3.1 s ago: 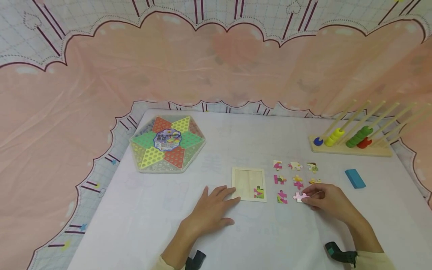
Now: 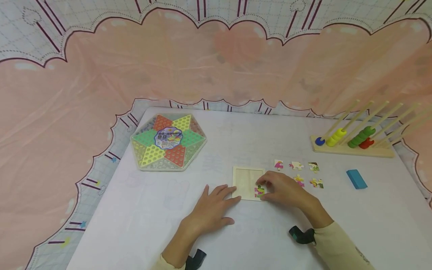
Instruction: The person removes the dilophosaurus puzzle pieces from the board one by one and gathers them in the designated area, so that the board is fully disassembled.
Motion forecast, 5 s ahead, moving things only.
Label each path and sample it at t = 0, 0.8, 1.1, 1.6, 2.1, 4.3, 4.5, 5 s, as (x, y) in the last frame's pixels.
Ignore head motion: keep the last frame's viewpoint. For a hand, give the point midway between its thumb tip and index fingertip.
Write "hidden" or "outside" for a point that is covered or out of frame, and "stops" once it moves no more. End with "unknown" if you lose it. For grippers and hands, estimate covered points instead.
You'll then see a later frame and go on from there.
green and pink corner puzzle piece: (260, 191) (261, 192) (261, 191) (260, 192) (260, 191) (323, 199) stops
right hand: (254, 192) (254, 194) (254, 194) (253, 194) (253, 192) (318, 197) stops

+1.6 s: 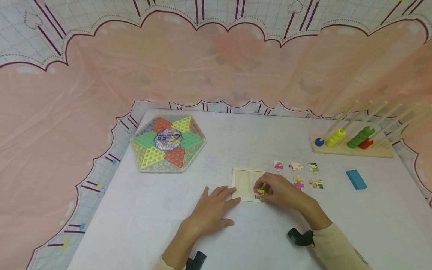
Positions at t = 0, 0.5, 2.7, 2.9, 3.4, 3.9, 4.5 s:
green and pink corner puzzle piece: (260, 193) (260, 192) (323, 199) stops
right hand: (253, 195) (253, 193) (318, 197) stops

